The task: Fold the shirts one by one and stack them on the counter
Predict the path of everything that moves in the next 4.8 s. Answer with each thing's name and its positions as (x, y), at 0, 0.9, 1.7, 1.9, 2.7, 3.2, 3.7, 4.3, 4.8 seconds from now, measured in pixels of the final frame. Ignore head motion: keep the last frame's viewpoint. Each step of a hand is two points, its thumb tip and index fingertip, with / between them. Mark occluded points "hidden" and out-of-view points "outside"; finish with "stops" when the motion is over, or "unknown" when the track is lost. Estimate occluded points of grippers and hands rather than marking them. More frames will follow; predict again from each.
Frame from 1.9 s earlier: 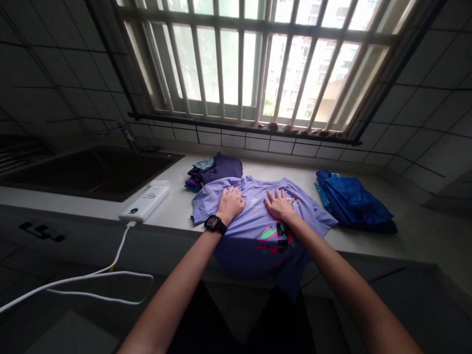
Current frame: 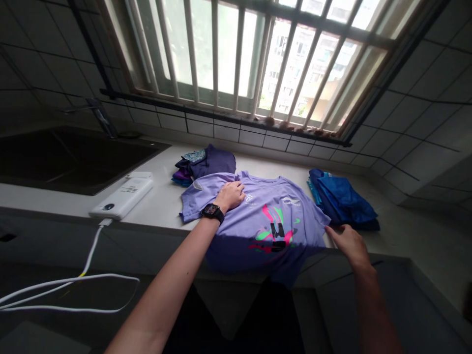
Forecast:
left hand: (242, 193)/(246, 189) (242, 193)/(246, 189) (239, 190)/(237, 191) (238, 189)/(236, 190) (245, 195)/(247, 188) (245, 195)/(247, 189) (245, 195)/(247, 189) (244, 196)/(247, 189) (241, 194)/(243, 187)
right hand: (326, 227)/(335, 230) (347, 194)/(344, 193) (269, 194)/(274, 186) (263, 192)/(269, 185) (332, 202)/(342, 199) (324, 179)/(313, 195) (294, 198)/(288, 200) (282, 196)/(281, 190) (288, 193)/(287, 188)

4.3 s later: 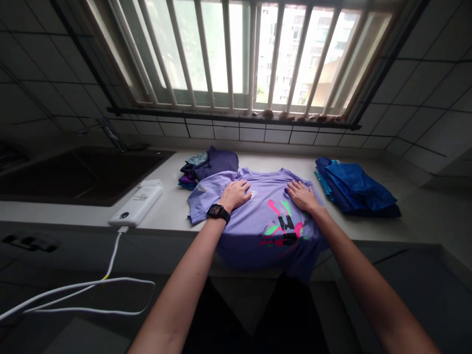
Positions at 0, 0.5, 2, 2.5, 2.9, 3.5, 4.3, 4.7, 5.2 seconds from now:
left hand: (249, 193)/(251, 186) (246, 192)/(247, 184) (205, 188)/(194, 185) (217, 181)/(208, 181) (243, 207)/(239, 196) (257, 210)/(254, 207) (239, 175)/(240, 177) (260, 201)/(260, 192) (248, 192)/(250, 185)
right hand: (288, 190)/(286, 183) (294, 185)/(293, 180) (267, 187)/(265, 180) stops

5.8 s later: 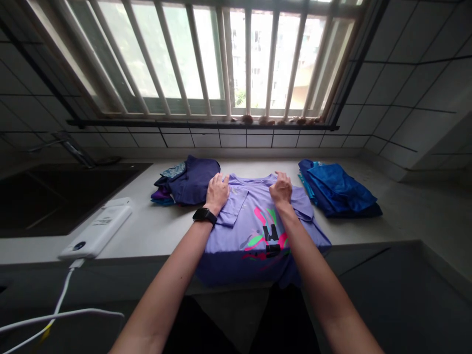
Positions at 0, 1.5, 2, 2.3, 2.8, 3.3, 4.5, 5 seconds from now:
lavender printed T-shirt: (254, 224) (255, 230) (254, 241) (255, 247) (260, 229) (260, 217) (263, 224) (261, 208)
left hand: (228, 187)/(228, 178) (223, 193)/(228, 193) (217, 216)/(224, 215) (217, 238)/(232, 227) (232, 201)/(239, 199) (233, 186)/(238, 185) (223, 229)/(236, 217) (228, 195)/(235, 194)
right hand: (276, 185)/(274, 174) (271, 189)/(267, 189) (285, 197)/(282, 198) (286, 244)/(272, 235) (284, 209)/(272, 200) (277, 192)/(271, 186) (292, 237)/(280, 228) (279, 197)/(274, 195)

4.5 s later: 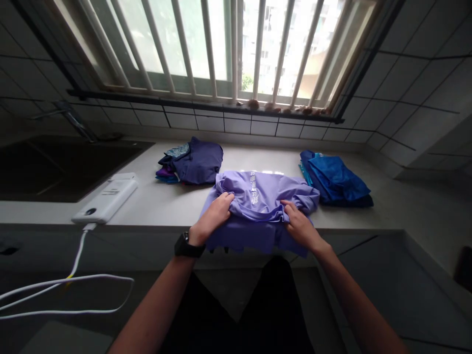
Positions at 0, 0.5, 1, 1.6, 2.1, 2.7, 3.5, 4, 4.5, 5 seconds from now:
lavender printed T-shirt: (261, 206) (259, 192) (261, 193) (260, 194) (261, 195) (263, 200) (262, 200) (262, 200) (259, 201) (265, 202)
left hand: (223, 209)/(236, 199) (229, 177)/(236, 177) (237, 218)/(238, 194) (223, 218)/(223, 215) (208, 214)/(211, 218) (215, 220)/(216, 225) (234, 200)/(230, 202) (227, 215)/(225, 220) (230, 236)/(244, 212) (210, 214)/(230, 208)
right hand: (287, 220)/(276, 211) (278, 183)/(273, 181) (285, 210)/(291, 204) (303, 214)/(302, 210) (311, 216)/(308, 218) (312, 219)/(314, 228) (278, 193)/(281, 185) (289, 213)/(284, 213) (286, 201)/(282, 190) (287, 208)/(288, 209)

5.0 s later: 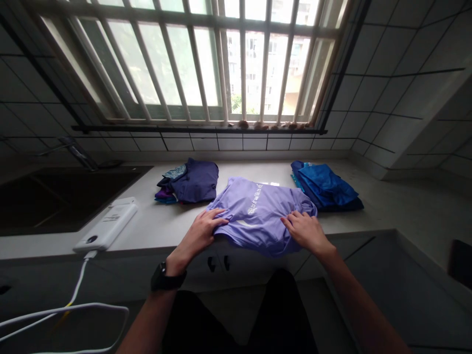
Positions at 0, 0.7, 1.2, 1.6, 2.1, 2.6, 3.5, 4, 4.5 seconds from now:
lavender printed T-shirt: (262, 213) (264, 211) (260, 212) (256, 209) (255, 218) (259, 212) (253, 219) (250, 217) (251, 212)
left hand: (209, 231)/(228, 222) (237, 205)/(241, 202) (243, 205)/(242, 195) (252, 239)/(251, 218) (223, 244)/(238, 244) (241, 198)/(245, 185) (240, 260)/(247, 224) (227, 241)/(237, 239) (241, 202)/(244, 192)
right hand: (283, 218)/(285, 218) (266, 202)/(271, 194) (269, 195)/(269, 188) (271, 221)/(264, 210) (302, 246)/(279, 238) (284, 192)/(281, 179) (263, 228)/(253, 211) (272, 243)/(259, 235) (267, 200)/(263, 187)

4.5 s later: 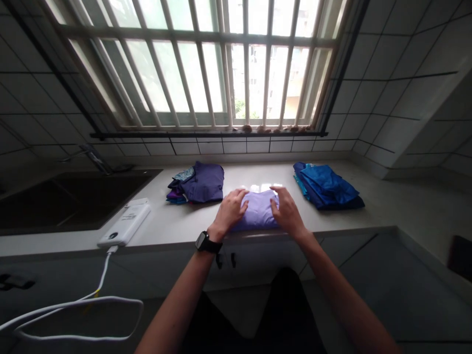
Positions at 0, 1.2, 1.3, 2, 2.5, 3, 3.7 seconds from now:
lavender printed T-shirt: (256, 210) (226, 206) (217, 189) (196, 181) stops
bright blue shirt: (327, 184) (327, 184) (327, 184) (327, 184) (329, 182) (321, 181) (250, 191)
left hand: (246, 201)/(249, 192) (207, 226)/(221, 212) (196, 211)/(210, 196) (199, 198)/(203, 186) (203, 196)/(205, 185) (237, 193)/(241, 187) (228, 194)/(235, 190)
right hand: (271, 199)/(267, 186) (234, 196)/(233, 183) (227, 180)/(226, 165) (201, 197)/(198, 185) (291, 176)/(294, 172) (319, 172)/(316, 174) (266, 165)/(267, 174)

